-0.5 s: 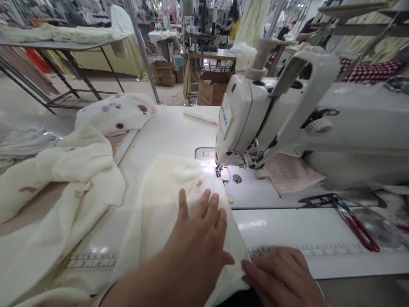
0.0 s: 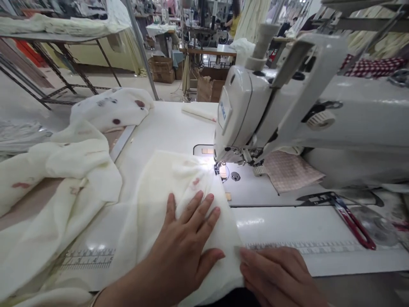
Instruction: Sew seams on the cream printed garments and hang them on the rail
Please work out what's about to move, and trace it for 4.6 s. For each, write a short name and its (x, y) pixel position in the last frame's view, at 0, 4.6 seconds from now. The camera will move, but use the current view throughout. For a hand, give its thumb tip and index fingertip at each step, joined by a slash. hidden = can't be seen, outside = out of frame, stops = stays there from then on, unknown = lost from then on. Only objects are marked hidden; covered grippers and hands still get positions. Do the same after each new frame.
cream printed garment: (173, 213) (171, 236)
left hand: (219, 246)/(222, 209) (212, 183)/(209, 185)

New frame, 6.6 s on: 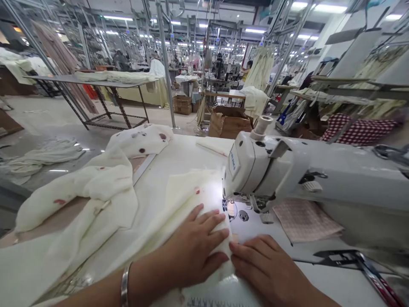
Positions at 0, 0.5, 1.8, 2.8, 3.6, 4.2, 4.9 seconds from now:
cream printed garment: (173, 226) (168, 196) hidden (124, 290) (148, 290) (135, 295) (149, 284)
left hand: (226, 257)/(231, 236) (215, 195)/(215, 189) unknown
right hand: (243, 267)/(233, 263) (234, 222)/(223, 219) unknown

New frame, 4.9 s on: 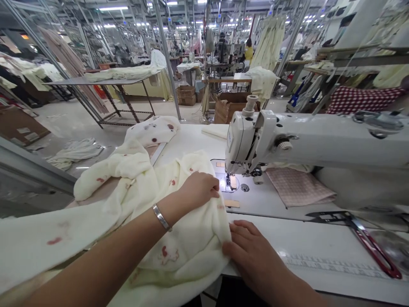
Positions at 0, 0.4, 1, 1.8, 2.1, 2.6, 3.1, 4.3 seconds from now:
cream printed garment: (173, 229) (174, 228) (174, 230) (165, 199) (168, 196) (169, 196) (167, 198) (184, 204)
left hand: (216, 193)/(215, 194) (215, 196)/(215, 197) (216, 190)/(216, 195) (226, 196)/(230, 189) (225, 196)/(230, 187) (215, 208)/(228, 213) (231, 224)/(223, 220) unknown
right hand: (233, 246)/(226, 256) (228, 245)/(219, 245) (228, 248)/(218, 251) (234, 217)/(225, 221) (232, 216)/(224, 217) (235, 210)/(229, 208) (229, 221)/(227, 223) (154, 248)/(147, 234)

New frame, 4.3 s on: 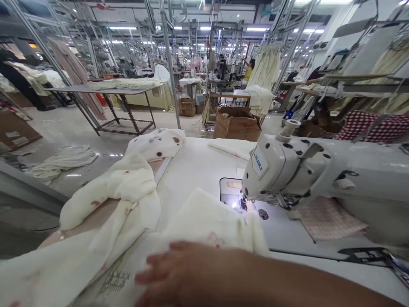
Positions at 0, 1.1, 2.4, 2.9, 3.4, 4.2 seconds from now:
cream printed garment: (198, 239) (180, 242) (188, 230) (191, 210) (187, 209) (200, 251)
right hand: outside/(152, 286) (239, 270)/(238, 251) (263, 212)/(261, 216) unknown

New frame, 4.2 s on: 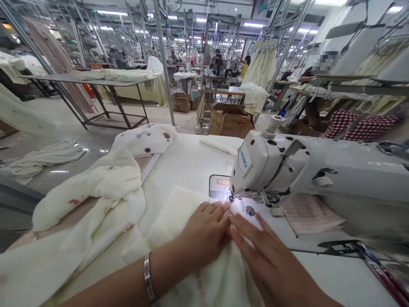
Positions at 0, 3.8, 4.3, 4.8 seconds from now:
cream printed garment: (179, 252) (59, 145) stops

